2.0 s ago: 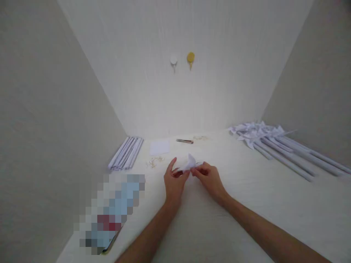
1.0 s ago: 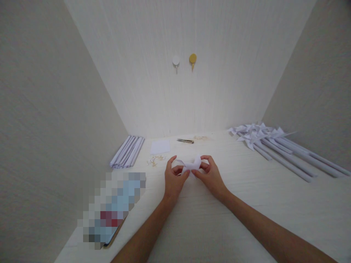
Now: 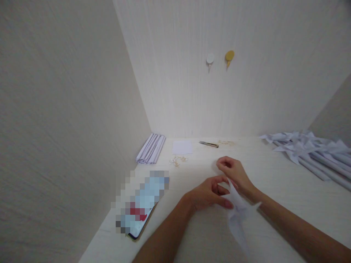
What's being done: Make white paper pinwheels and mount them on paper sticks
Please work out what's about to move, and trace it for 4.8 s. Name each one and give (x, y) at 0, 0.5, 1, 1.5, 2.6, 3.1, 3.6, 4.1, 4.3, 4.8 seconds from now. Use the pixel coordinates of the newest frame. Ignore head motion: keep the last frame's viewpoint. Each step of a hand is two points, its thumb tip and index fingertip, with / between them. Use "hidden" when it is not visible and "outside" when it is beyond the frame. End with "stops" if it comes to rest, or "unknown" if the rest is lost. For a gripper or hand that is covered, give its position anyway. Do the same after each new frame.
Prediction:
white paper pinwheel: (238, 210) (235, 223) (232, 217) (223, 196) (211, 167) stops
small tan fastener piece: hidden (184, 159) (187, 155) (192, 152) hidden hidden hidden hidden hidden hidden
left hand: (234, 210)/(235, 188) (224, 219)/(232, 204) (224, 214)/(230, 198) (220, 192)/(219, 179) (210, 169)/(201, 166) (210, 169)/(202, 165) (210, 172)/(201, 160) stops
right hand: (216, 164)/(217, 166) (184, 159)/(187, 160) (189, 157)/(186, 157) (193, 147)/(193, 149) (218, 171)/(218, 177) (218, 171)/(218, 177) (219, 171)/(219, 178) (217, 172)/(218, 180) (217, 173)/(218, 179) (216, 172)/(219, 182)

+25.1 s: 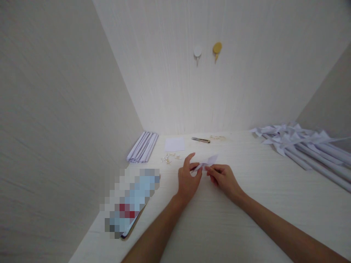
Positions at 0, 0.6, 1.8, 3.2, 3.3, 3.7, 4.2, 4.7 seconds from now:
left hand: (201, 168)/(194, 154) (200, 165)/(202, 163) (199, 167)/(198, 159) (200, 168)/(200, 159) (203, 169)/(201, 159) (201, 164)/(207, 165) (201, 165)/(205, 161) (201, 165)/(204, 161)

